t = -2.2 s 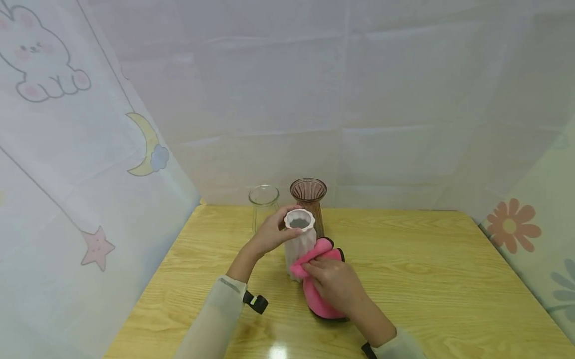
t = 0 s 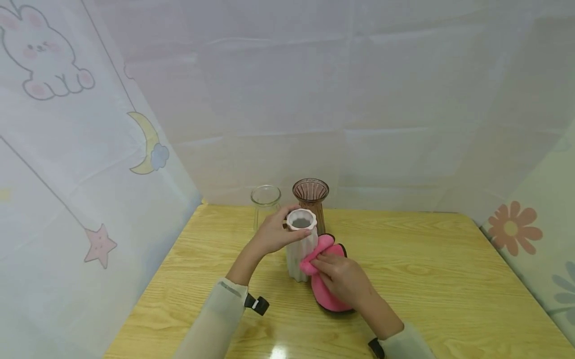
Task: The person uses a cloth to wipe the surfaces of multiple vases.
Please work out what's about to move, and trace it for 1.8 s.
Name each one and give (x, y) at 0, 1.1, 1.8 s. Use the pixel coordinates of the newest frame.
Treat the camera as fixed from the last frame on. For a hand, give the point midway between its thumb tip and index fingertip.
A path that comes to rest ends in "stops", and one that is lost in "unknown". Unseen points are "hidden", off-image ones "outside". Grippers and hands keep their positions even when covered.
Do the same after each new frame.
white ribbed vase: (301, 246) (307, 246) (313, 244)
pink cloth: (325, 274) (342, 284) (360, 275)
left hand: (311, 220) (317, 217) (325, 215)
right hand: (319, 268) (339, 267) (366, 256)

